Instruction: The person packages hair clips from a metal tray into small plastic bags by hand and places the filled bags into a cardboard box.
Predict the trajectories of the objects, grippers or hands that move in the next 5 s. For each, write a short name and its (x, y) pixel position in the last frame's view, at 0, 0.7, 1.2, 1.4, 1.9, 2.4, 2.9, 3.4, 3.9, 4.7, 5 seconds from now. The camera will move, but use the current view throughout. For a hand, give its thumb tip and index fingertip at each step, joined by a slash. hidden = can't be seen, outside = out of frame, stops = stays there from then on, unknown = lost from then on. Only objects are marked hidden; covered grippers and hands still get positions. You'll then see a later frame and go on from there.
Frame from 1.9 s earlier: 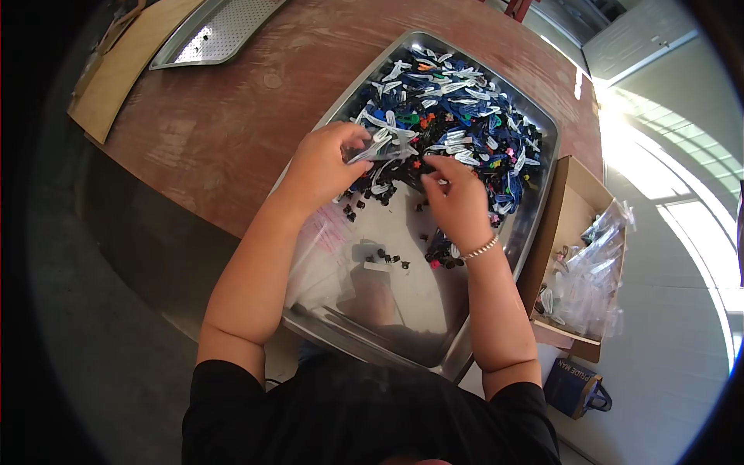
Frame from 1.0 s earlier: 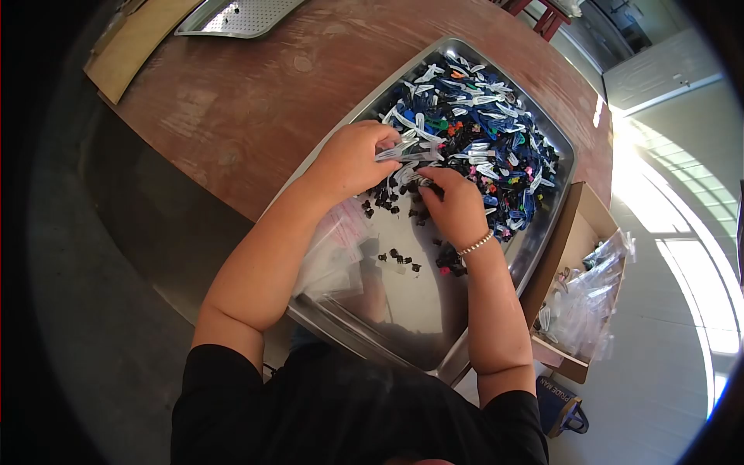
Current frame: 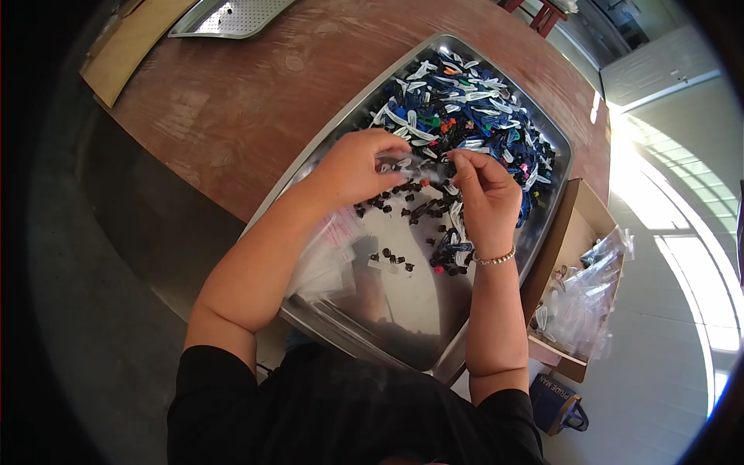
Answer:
small clear plastic bag: (415, 170) (388, 130) (413, 174) (406, 176) (368, 123) (376, 129) (408, 174) (427, 180) (585, 296) (573, 286) hidden
white snap hair clip: (442, 166) hidden hidden hidden (371, 142) (377, 149) (389, 169) (402, 189) (570, 281) hidden hidden
left hand: (399, 182)/(405, 153) (393, 137)/(399, 128) (403, 190)/(411, 168) (402, 196)/(411, 171) (371, 104)/(394, 117) (374, 104)/(406, 127) (405, 193)/(414, 162) (411, 175)/(423, 170) (408, 173)/(410, 169) (399, 166)/(406, 156) (402, 161)/(404, 152)
right hand: (458, 160)/(453, 154) (423, 173)/(424, 165) (444, 163)/(443, 155) (430, 173)/(427, 162) (416, 209)/(413, 187) (414, 206)/(410, 196) (440, 174)/(444, 153) (439, 192)/(442, 183) (595, 303)/(595, 306) (561, 298)/(571, 293) (343, 293)/(333, 270)

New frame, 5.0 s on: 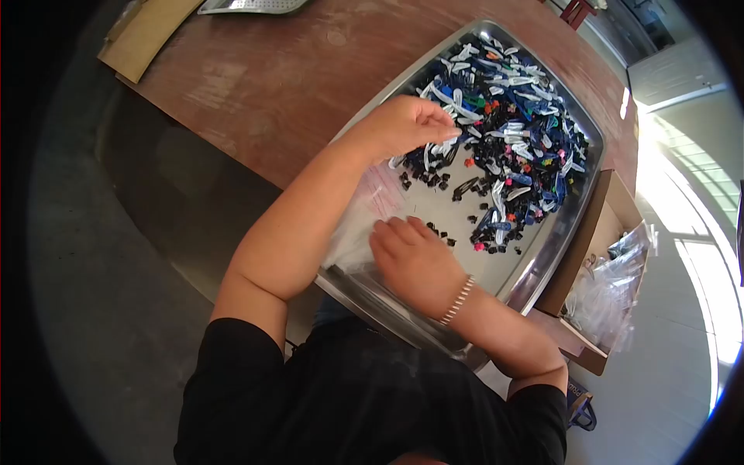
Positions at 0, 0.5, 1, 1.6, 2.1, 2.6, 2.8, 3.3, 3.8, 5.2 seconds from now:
small clear plastic bag: hidden hidden (482, 164) (470, 138) (480, 143) (479, 153) (478, 152) (467, 158) (454, 177) (439, 115)
left hand: (453, 135)/(452, 128) (456, 152)/(449, 143) (453, 125)/(455, 158) (454, 148)/(452, 155) (454, 155)/(453, 154) (455, 163)/(455, 160) (452, 164)/(455, 160) (448, 163)/(455, 156) (452, 203)/(483, 166) (434, 136)/(436, 107)
right hand: (388, 264)/(379, 239) (380, 250)/(380, 244) (497, 181)/(496, 187) (496, 166)/(502, 134) (501, 158)/(529, 127) (499, 160)/(499, 157) (501, 159)/(502, 155) (486, 171)/(481, 157) (466, 205)/(449, 187) (490, 168)/(492, 149)

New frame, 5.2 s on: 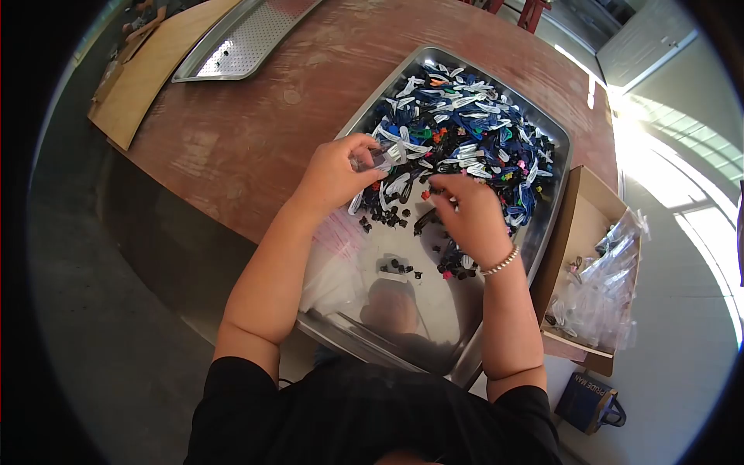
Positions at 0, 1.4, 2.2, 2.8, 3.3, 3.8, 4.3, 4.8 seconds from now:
small clear plastic bag: (381, 157) (402, 177) (396, 160) (397, 165) (413, 181) (504, 172) (594, 281) (590, 283)
black snap hair clip: (439, 192) (391, 179) (374, 165) (374, 166) (385, 182) (494, 183) (578, 278) hidden
small black hair clips: hidden hidden (411, 187) (452, 157) (425, 182) (522, 233) (594, 278) hidden
left hand: (380, 178)/(378, 150) (395, 197)/(402, 161) (390, 180)/(387, 151) (385, 179)/(385, 145) (394, 201)/(406, 164) (403, 201)/(415, 170) (400, 210)/(413, 186) (397, 200)/(409, 180)
right hand: (436, 198)/(435, 179) (446, 183)/(442, 171) (411, 194)/(418, 184) (443, 161)/(449, 160) (440, 179)/(435, 159) (511, 184)/(511, 178) (606, 296)/(605, 293) (571, 299)/(582, 289)

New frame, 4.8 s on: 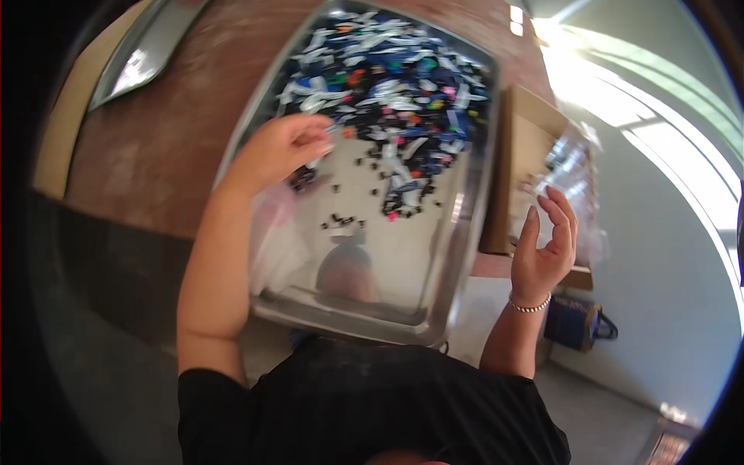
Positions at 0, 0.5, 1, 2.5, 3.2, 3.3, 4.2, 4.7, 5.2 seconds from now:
small clear plastic bag: hidden hidden hidden (336, 139) (319, 163) (319, 159) (324, 155) (319, 164) (315, 119)
left hand: (320, 150)/(329, 127) (318, 135)/(320, 121) (324, 150)/(327, 134) (327, 155)/(329, 148) (333, 190)/(350, 141) (331, 189)/(348, 140) (314, 170)/(328, 153) (320, 176)/(340, 139) (302, 142)/(301, 115)
right hand: (532, 213)/(542, 199) (295, 257)/(285, 243) (306, 248)/(304, 245) (350, 140)/(357, 133) (351, 184)/(328, 182) (354, 178)/(327, 176) (344, 167)/(322, 162) (335, 196)/(310, 177) (356, 207)/(338, 170)

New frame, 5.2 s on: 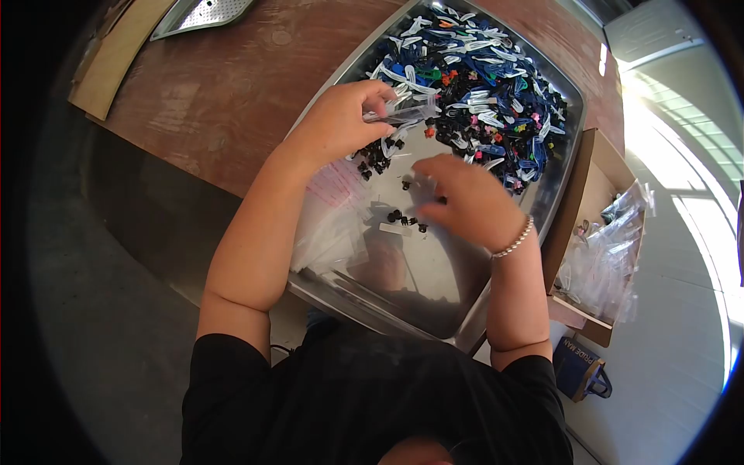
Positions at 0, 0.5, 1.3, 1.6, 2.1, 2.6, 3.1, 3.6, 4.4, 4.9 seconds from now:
small clear plastic bag: (405, 110) (406, 119) (407, 122) (408, 126) (410, 128) (416, 151) (410, 155) (425, 116) (419, 119) (421, 140)
bunch of small black claw clips: (405, 220) (405, 220) (405, 220) (392, 213) (399, 206) (444, 157) (421, 157) (399, 123) (399, 120) (406, 137)
white snap hair clip: hidden hidden hidden hidden hidden hidden hidden (469, 172) (478, 123) (443, 146)
left hand: (386, 131)/(390, 102) (391, 139)/(396, 109) (388, 142)/(396, 113) (388, 147)/(396, 115) (391, 148)/(397, 117) (399, 166)/(419, 134) (402, 171)/(429, 136) (408, 145)/(421, 105) (402, 141)/(413, 107) (402, 155)/(426, 120)
right hand: (426, 212)/(418, 170) (412, 220)/(393, 194) (409, 217)/(389, 188) (397, 227)/(381, 206) (401, 213)/(391, 203) (442, 169)/(439, 149) (433, 164)/(426, 146) (473, 153)/(474, 145) (475, 138)/(483, 140) (450, 151)/(451, 134)

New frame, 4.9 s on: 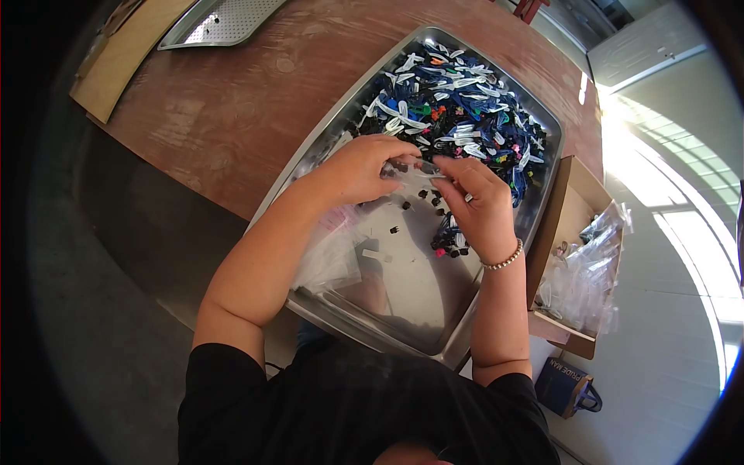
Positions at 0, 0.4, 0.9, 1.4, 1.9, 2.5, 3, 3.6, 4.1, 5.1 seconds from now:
small clear plastic bag: (413, 171) (418, 179) (591, 242) (571, 286) (588, 302) hidden hidden hidden hidden hidden
bunch of small black claw clips: (398, 167) (483, 198) (570, 238) (549, 283) hidden hidden hidden hidden hidden hidden
white snap hair clip: (432, 177) (421, 181) (576, 241) hidden hidden hidden hidden hidden hidden hidden
left hand: (395, 184)/(417, 153) (412, 204)/(434, 172) (418, 183)/(428, 165) (500, 333)/(528, 318) outside outside outside outside outside (360, 409)/(381, 383)
right hand: (438, 181)/(440, 165) (433, 198)/(436, 179) (602, 259)/(605, 256) (552, 300)/(561, 291) (568, 320)/(590, 309) (437, 338)/(442, 330) (437, 336)/(443, 329) (439, 334)/(442, 327) (443, 340)/(442, 330) (448, 378)/(447, 369)

